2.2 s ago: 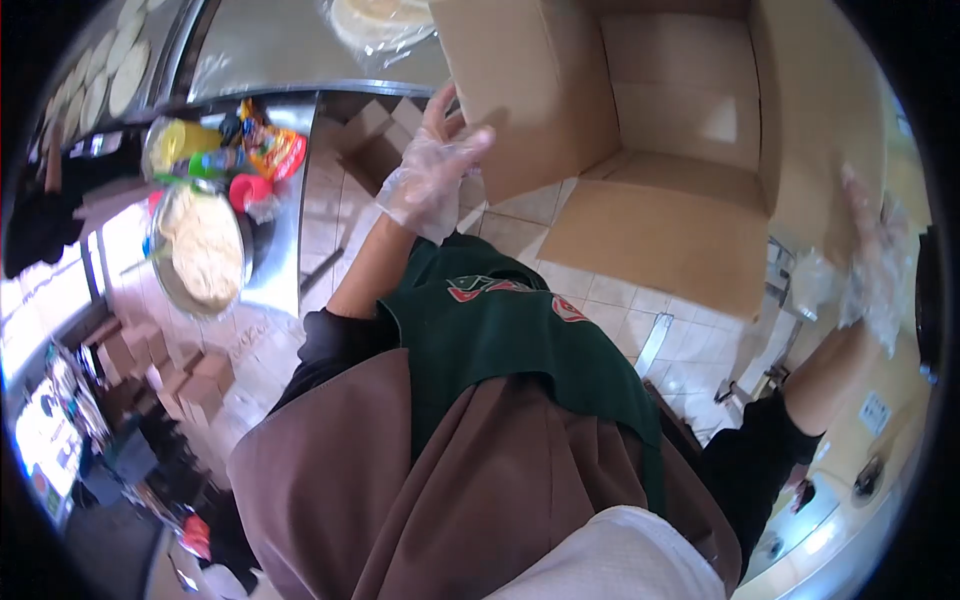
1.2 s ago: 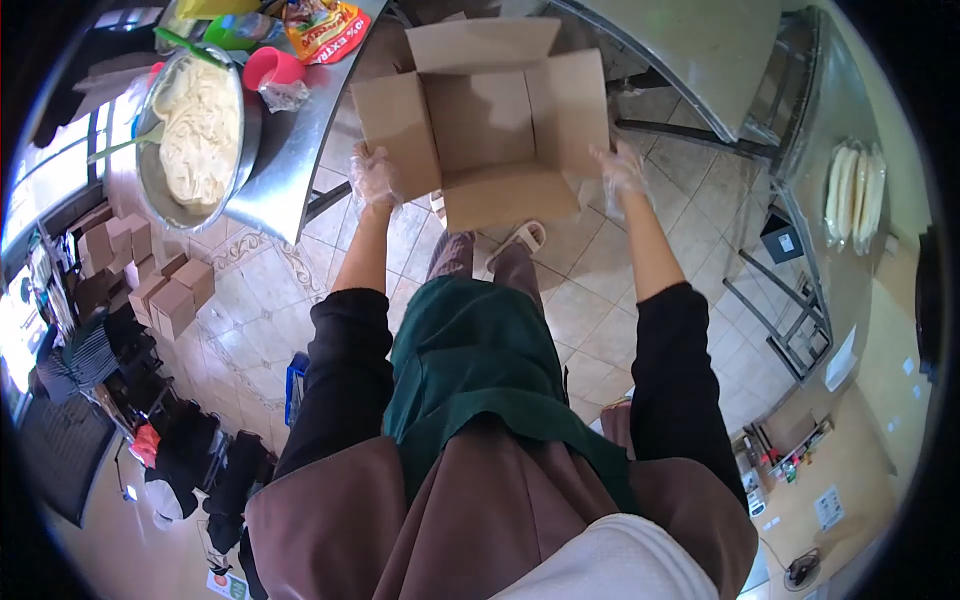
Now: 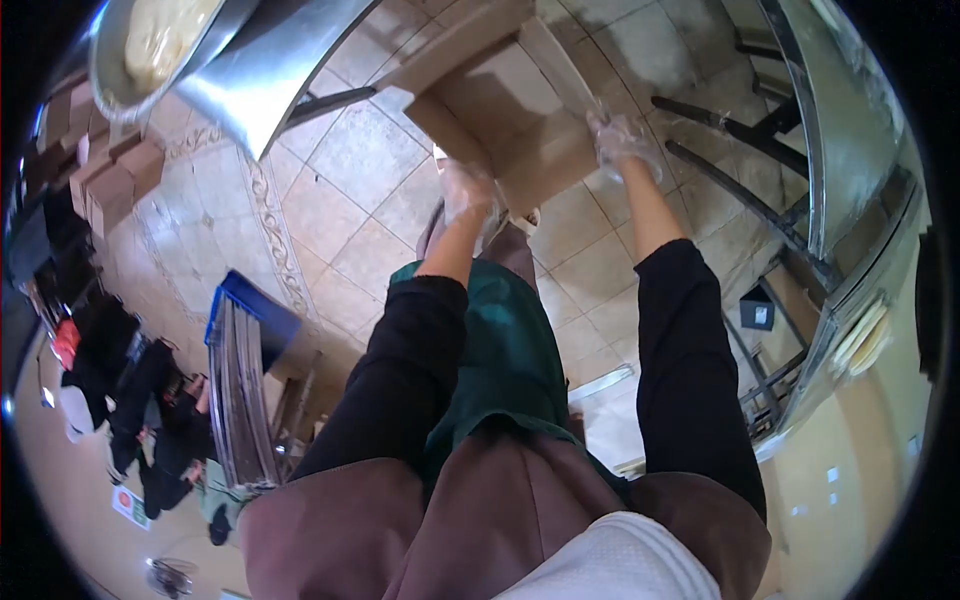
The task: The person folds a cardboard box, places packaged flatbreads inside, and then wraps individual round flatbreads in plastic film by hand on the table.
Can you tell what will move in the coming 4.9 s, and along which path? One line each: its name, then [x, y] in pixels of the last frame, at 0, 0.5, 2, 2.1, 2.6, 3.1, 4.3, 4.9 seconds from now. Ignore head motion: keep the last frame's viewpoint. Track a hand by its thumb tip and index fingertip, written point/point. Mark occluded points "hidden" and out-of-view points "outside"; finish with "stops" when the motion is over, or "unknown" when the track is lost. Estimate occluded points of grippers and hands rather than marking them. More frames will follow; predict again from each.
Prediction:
open cardboard box: [502, 108] [380, 240] [143, 263] [135, 269] [105, 279] [85, 266] hidden hidden
left hand: [473, 167]/[469, 170] [384, 284]/[381, 287] [214, 372]/[224, 364] [205, 369]/[213, 362] [193, 363]/[202, 356] [148, 341]/[155, 335] [97, 240]/[105, 234] [270, 296]/[288, 285]
right hand: [590, 112]/[610, 123] [464, 218]/[493, 218] [170, 254]/[173, 253] [162, 265]/[165, 263] [128, 282]/[128, 277] [94, 271]/[104, 265] [243, 403]/[254, 393] [272, 411]/[289, 399]

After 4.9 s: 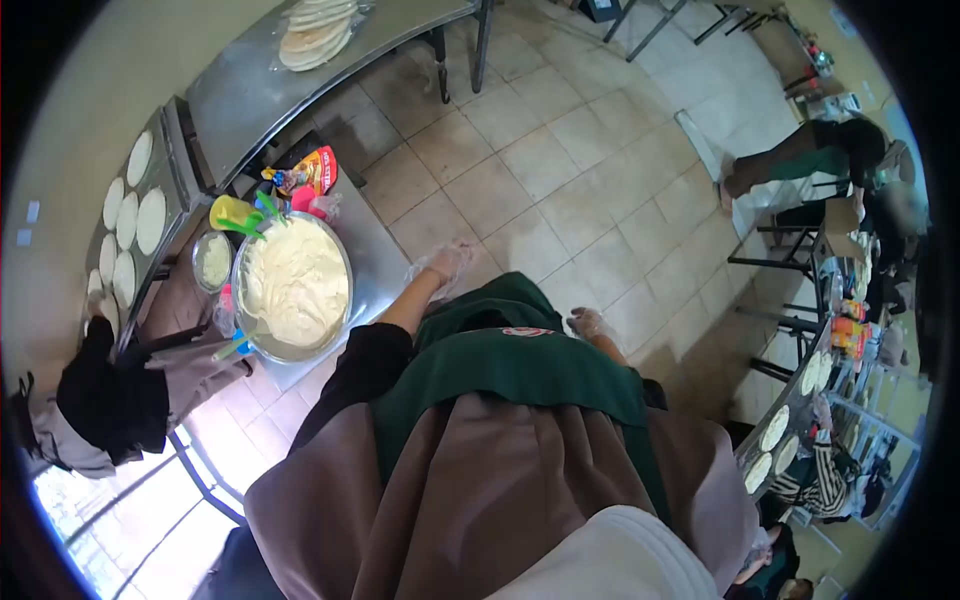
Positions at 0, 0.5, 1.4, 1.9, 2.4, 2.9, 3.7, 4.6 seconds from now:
left hand: [472, 258]/[473, 252] [442, 183]/[438, 185] outside outside outside outside outside outside
right hand: [573, 325]/[575, 317] [635, 208]/[637, 209] [590, 7]/[592, 11] outside outside outside outside outside

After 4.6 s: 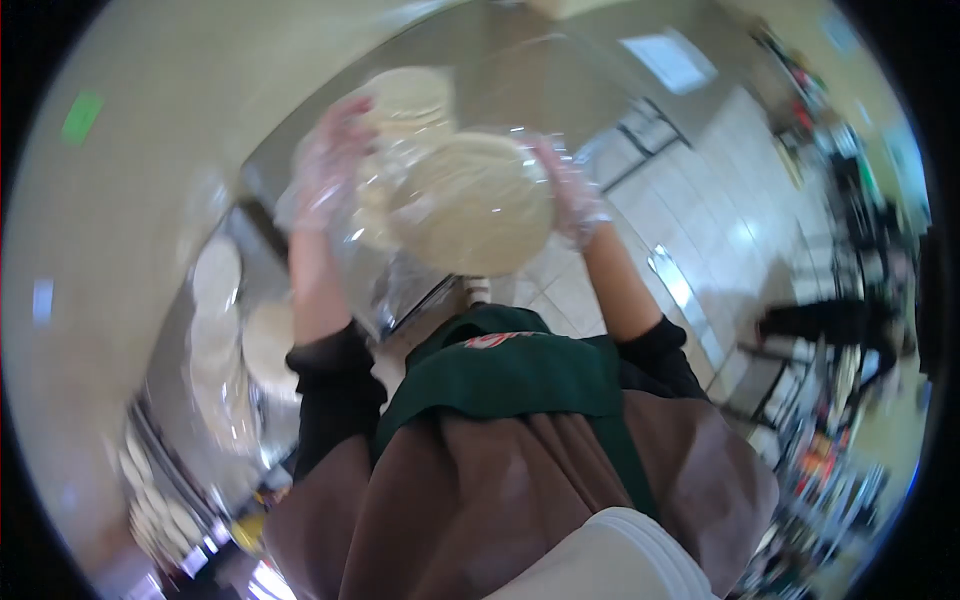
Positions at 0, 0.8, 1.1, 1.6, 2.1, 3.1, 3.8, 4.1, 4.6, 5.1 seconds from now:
round flatbread: [471, 204] [369, 283] [375, 261] [407, 193] [441, 175] [488, 87] [548, 77] [562, 82] [580, 82] [552, 86]
clear plastic bag: [471, 199] [352, 313] [357, 283] [386, 205] [430, 179] [483, 75] [525, 69] [539, 74] [562, 65] [604, 36]
left hand: [366, 128]/[366, 104] [262, 339]/[256, 337] [217, 355]/[218, 346] [276, 283]/[264, 271] [365, 155]/[358, 141] [423, 95]/[412, 107] [419, 80]/[432, 92] [452, 78]/[477, 81] [526, 82]/[518, 70] [553, 69]/[547, 67]
right hand: [534, 148]/[513, 145] [346, 222]/[334, 238] [355, 212]/[335, 226] [442, 136]/[404, 144] [470, 85]/[442, 102] [525, 15]/[502, 26] outside/[557, 10] outside/[567, 7] outside/[584, 6] outside

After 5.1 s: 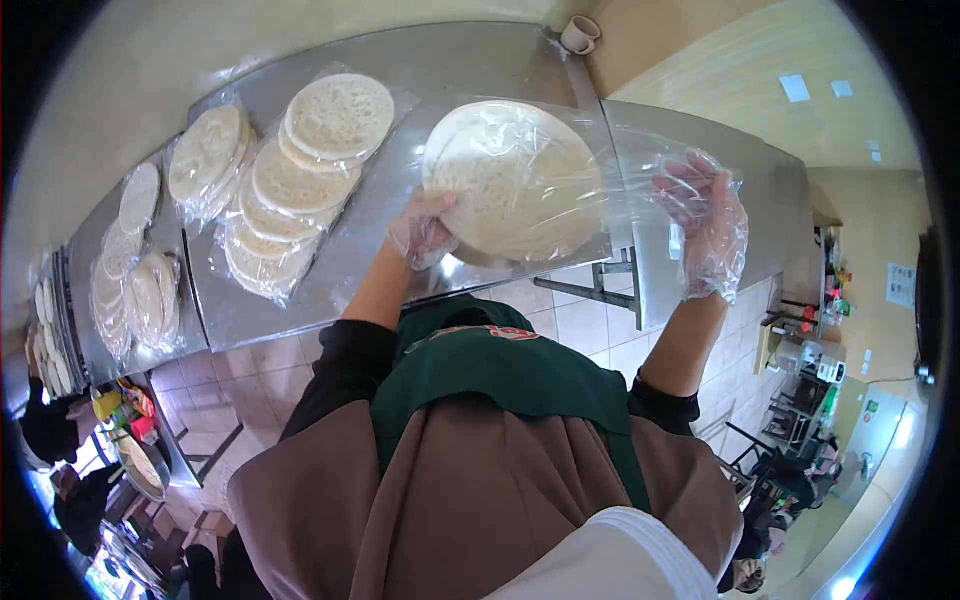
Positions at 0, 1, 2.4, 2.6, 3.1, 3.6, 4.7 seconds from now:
round flatbread: [513, 180] [496, 56] stops
clear plastic bag: [578, 183] [683, 197] [618, 222] [599, 224] [521, 218] [545, 205] [572, 220]
round flatbread: [341, 115] [341, 115] [341, 115] [341, 115] [341, 115] [341, 115] [374, 108]
clear plastic bag: [343, 112] [343, 112] [343, 112] [343, 112] [343, 112] [343, 112] [375, 114]
left hand: [459, 197]/[473, 180] [654, 176]/[657, 124] [623, 231]/[635, 228] [610, 190]/[602, 191] [531, 208]/[516, 164] [390, 232]/[391, 214] [341, 104]/[348, 68]
right hand: [728, 171]/[688, 158] [766, 235]/[746, 216] [663, 185]/[638, 181] [664, 180]/[634, 169] [609, 167]/[579, 154] [615, 153]/[603, 145] [610, 176]/[606, 160]

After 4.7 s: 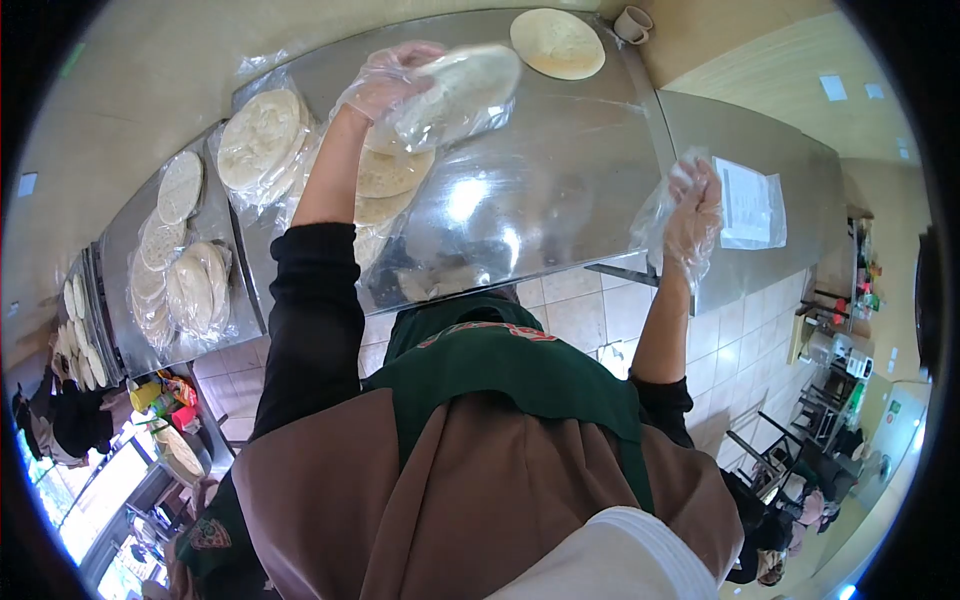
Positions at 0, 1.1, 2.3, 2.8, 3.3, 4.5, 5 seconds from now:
round flatbread: [458, 93] [489, 208] [566, 229] [642, 201] [671, 215] [671, 232] [673, 247]
clear plastic bag: [458, 99] [492, 203] [563, 218] [610, 182] [623, 186] [634, 214] [654, 228]
left hand: [429, 87]/[433, 51] [442, 140]/[438, 69] [513, 151]/[517, 147] [485, 145]/[458, 120] [518, 148]/[512, 152] [592, 224]/[584, 191] [631, 237]/[627, 207]
right hand: [698, 177]/[692, 161] [574, 157]/[551, 142] [668, 186]/[634, 172] [729, 182]/[694, 166] [761, 196]/[732, 182] [763, 208]/[731, 193] [750, 212]/[719, 202]

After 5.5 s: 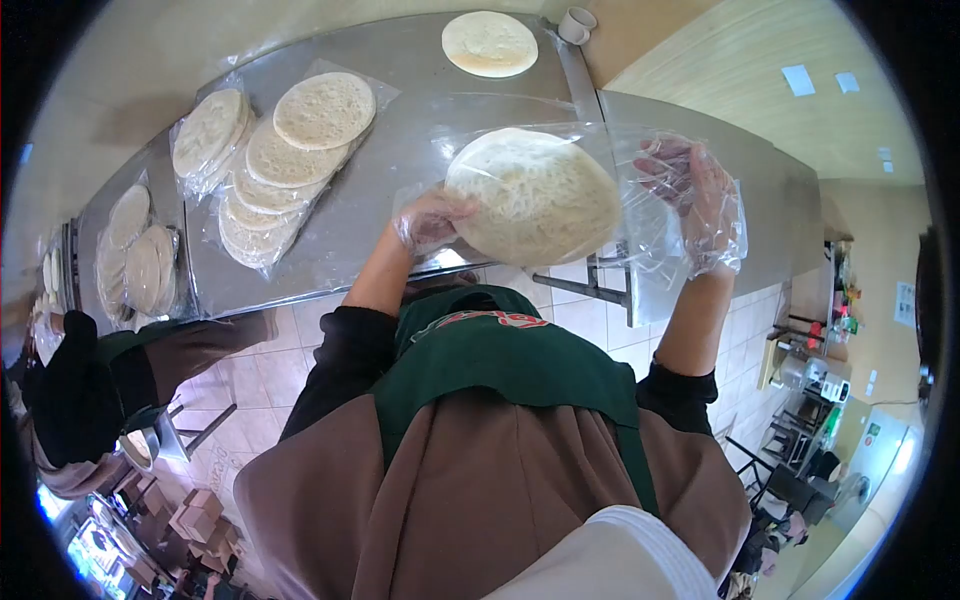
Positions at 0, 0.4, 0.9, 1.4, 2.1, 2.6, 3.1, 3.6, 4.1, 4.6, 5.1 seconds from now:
round flatbread: [530, 196] [486, 111] [502, 116] [507, 117] [491, 113] [491, 113] [491, 113] hidden hidden hidden hidden
clear plastic bag: [593, 195] [693, 199] [722, 218] [696, 206] [630, 178] [552, 202] [535, 139] [533, 96] [588, 43] [590, 40] [593, 56]
flatbread in plastic bag: [324, 109] [324, 109] [324, 109] [324, 109] [324, 109] [333, 109] [310, 69] [397, 122] [442, 121] [504, 170] [509, 177]
left hand: [478, 205]/[486, 183] [456, 142]/[462, 124] [517, 163]/[531, 151] [515, 133]/[465, 116] [292, 110]/[264, 113] [299, 101]/[286, 85] [271, 101]/[273, 79] [356, 200]/[362, 164] [398, 196]/[400, 164] [399, 101]/[392, 63] [394, 114]/[409, 111]
right hand: [701, 143]/[664, 142] [787, 214]/[774, 212] [809, 269]/[793, 252] [791, 247]/[775, 233] [738, 176]/[718, 163] [665, 201]/[653, 192] [589, 139]/[576, 133] [522, 70]/[482, 61] [575, 84]/[548, 78] [628, 116]/[586, 107] [640, 110]/[604, 116]

